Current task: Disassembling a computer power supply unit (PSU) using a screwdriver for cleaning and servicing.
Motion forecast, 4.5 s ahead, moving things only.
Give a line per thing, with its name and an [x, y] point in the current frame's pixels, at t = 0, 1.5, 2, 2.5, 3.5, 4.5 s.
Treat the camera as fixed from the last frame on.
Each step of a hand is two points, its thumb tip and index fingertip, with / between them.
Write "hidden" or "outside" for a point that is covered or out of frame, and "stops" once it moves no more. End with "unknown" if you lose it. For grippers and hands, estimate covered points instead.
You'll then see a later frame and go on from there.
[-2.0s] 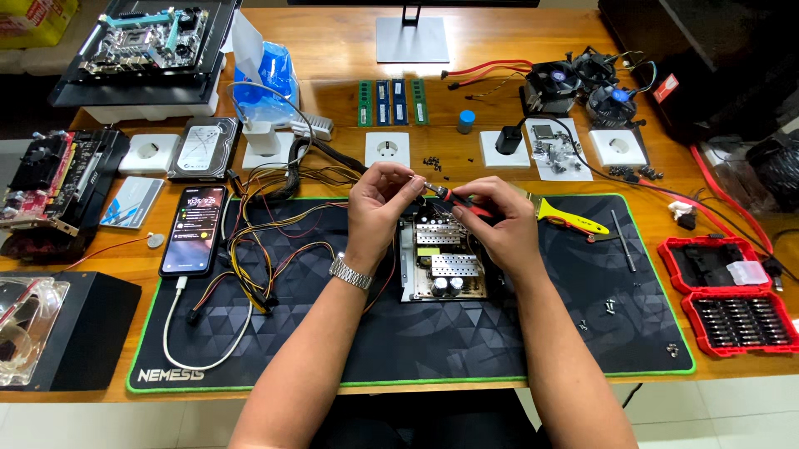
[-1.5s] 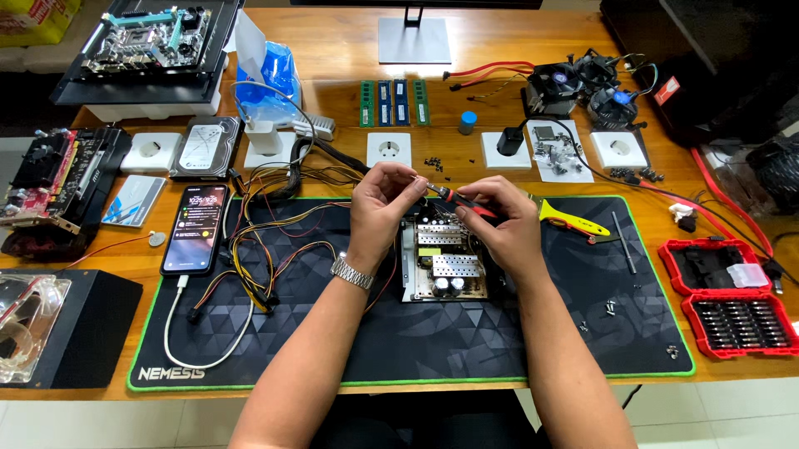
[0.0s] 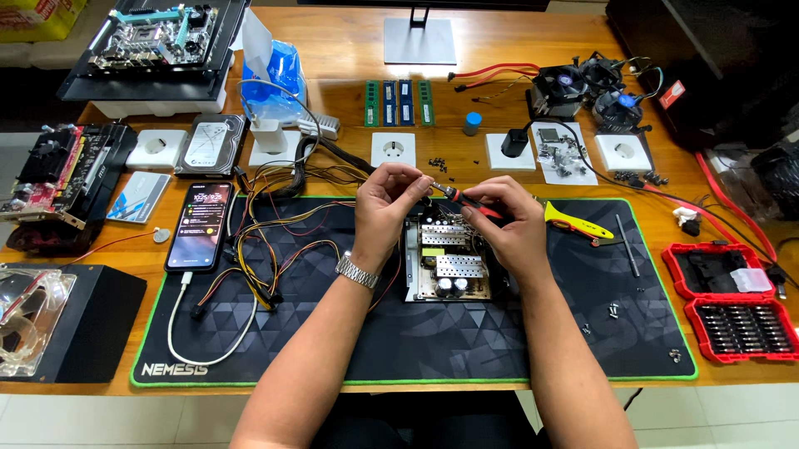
left hand: [427, 180]/[419, 174] [428, 182]/[417, 175] [429, 183]/[419, 173] [429, 184]/[420, 177] [429, 188]/[429, 187] [432, 188]/[435, 189]

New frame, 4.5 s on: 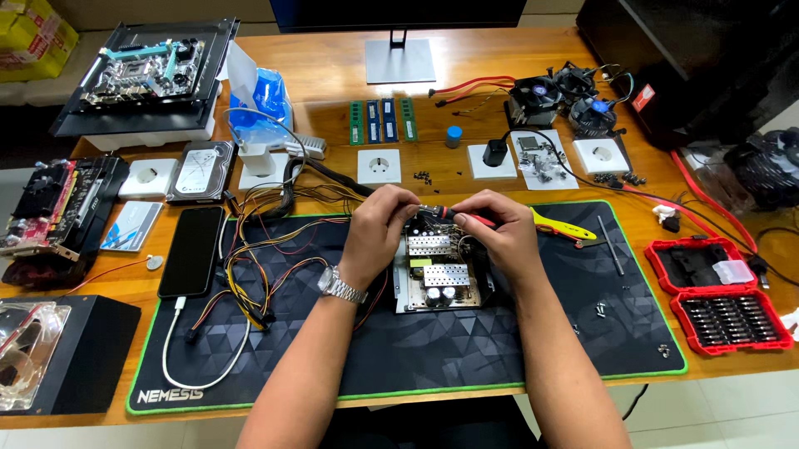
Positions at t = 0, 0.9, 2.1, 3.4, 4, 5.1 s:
red and black screwdriver: [457, 216] [456, 219] [457, 217] [445, 216] [446, 220] [431, 236]
left hand: [414, 200]/[417, 201] [415, 211]/[413, 214] [413, 206]/[416, 207] [425, 205]/[426, 197] [431, 214]/[436, 216] [440, 219]/[449, 223]

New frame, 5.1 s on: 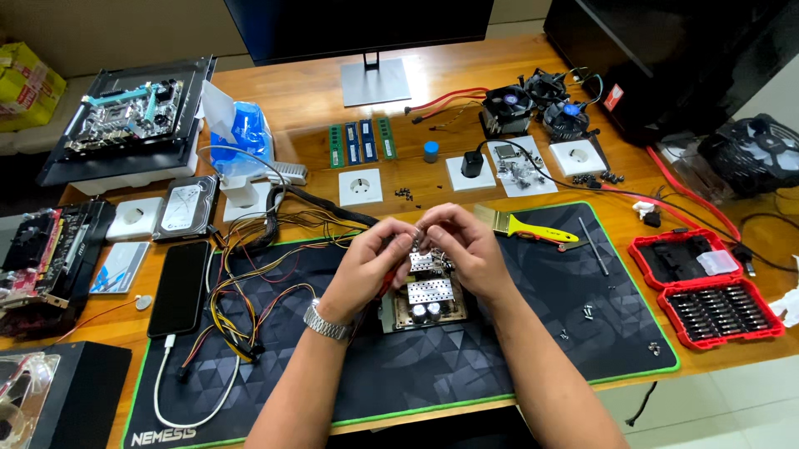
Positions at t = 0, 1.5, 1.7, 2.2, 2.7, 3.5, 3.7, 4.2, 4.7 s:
red and black screwdriver: [404, 256] [399, 224] [399, 222] [410, 229] stops
left hand: [411, 238]/[421, 242] [361, 210]/[362, 212] [363, 211]/[364, 211] [394, 236]/[390, 223] [394, 235]/[393, 227] [382, 232]/[390, 235] stops
right hand: [427, 232]/[421, 228] [419, 239]/[425, 222] [427, 230]/[427, 224] [440, 220]/[432, 230] [438, 224]/[430, 229] [439, 220]/[438, 243] [433, 233]/[434, 215] [436, 228]/[438, 242] [430, 235]/[435, 227]

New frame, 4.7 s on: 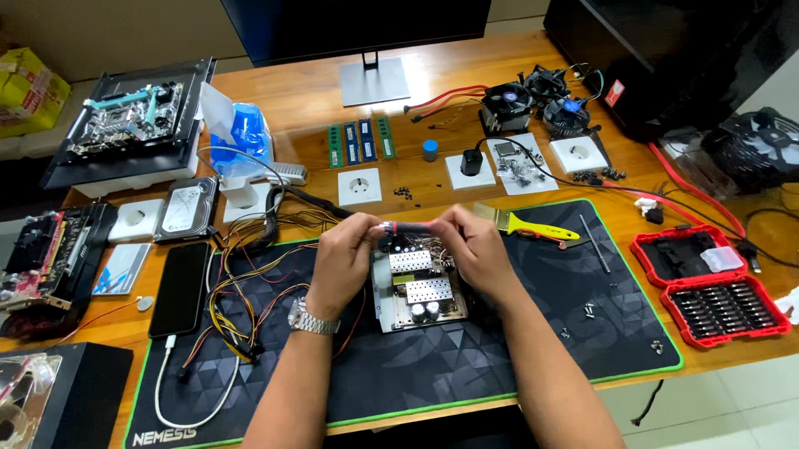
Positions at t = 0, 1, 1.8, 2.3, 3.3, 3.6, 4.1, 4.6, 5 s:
left hand: [377, 225]/[384, 234] [373, 221]/[377, 236] [383, 231]/[386, 220] [389, 234]/[389, 225] [375, 237]/[385, 243] [374, 237]/[383, 242] [389, 239]/[392, 238] stops
right hand: [427, 232]/[432, 224] [432, 227]/[433, 237] [420, 240]/[429, 222] [430, 224]/[435, 241] [418, 249]/[428, 233] [417, 252]/[429, 221] [430, 229]/[422, 231] stops

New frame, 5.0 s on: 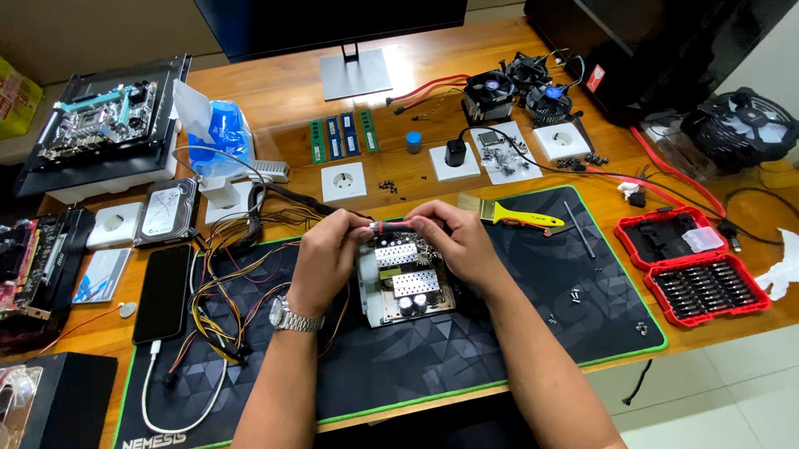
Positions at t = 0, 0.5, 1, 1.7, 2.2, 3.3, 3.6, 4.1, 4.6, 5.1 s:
red and black screwdriver: [395, 226] [388, 228] [387, 222] [387, 221] [386, 219] [385, 214] [399, 223] [503, 249] [540, 258] [518, 252]
left hand: [372, 231]/[368, 230] [359, 219]/[361, 223] [352, 216]/[357, 217] [350, 216]/[358, 214] [352, 216]/[356, 213] [353, 214]/[358, 212] [367, 223]/[368, 216] [470, 235]/[476, 231] [502, 254]/[500, 247] [351, 236]/[348, 229]
right hand: [415, 220]/[407, 223] [404, 241]/[409, 233] [406, 233]/[401, 212] [413, 223]/[425, 233] [418, 214]/[427, 239] [416, 215]/[422, 221] [438, 214]/[445, 245] [534, 256]/[523, 267] [554, 280]/[561, 260] [534, 265]/[537, 256]

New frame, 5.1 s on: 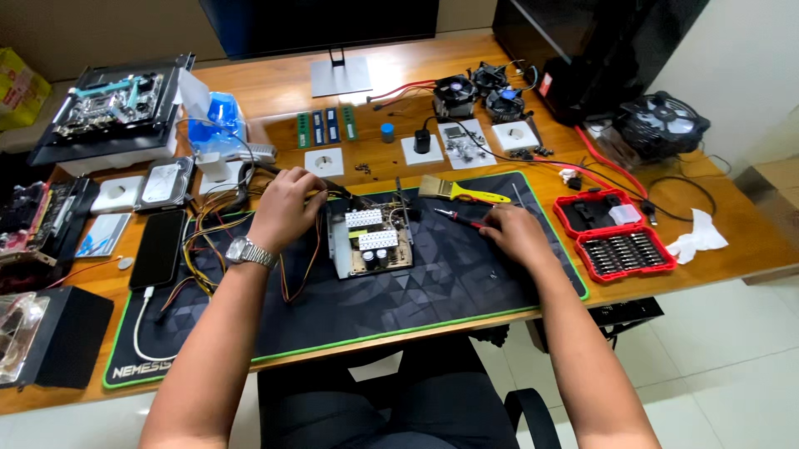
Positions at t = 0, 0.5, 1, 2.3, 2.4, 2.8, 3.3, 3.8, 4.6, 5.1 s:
bundle of power supply cables: [235, 210] [235, 210] [235, 210] [235, 210] [235, 210] [235, 210] [226, 202] [228, 192] [227, 201] [223, 205]
left hand: [325, 197]/[322, 191] [350, 215]/[351, 196] [353, 231]/[349, 214] [350, 231]/[345, 217] [350, 232]/[343, 216] [352, 229]/[342, 219] [322, 207]/[327, 179] [320, 187]/[328, 179] [321, 202]/[330, 190] [330, 203]/[332, 206]
right hand: [482, 231]/[485, 224] [423, 213]/[422, 203] [389, 250]/[388, 233] [388, 251]/[388, 214] [386, 248]/[388, 213] [387, 248]/[385, 212] [390, 249]/[393, 234] [388, 247]/[395, 233] stops

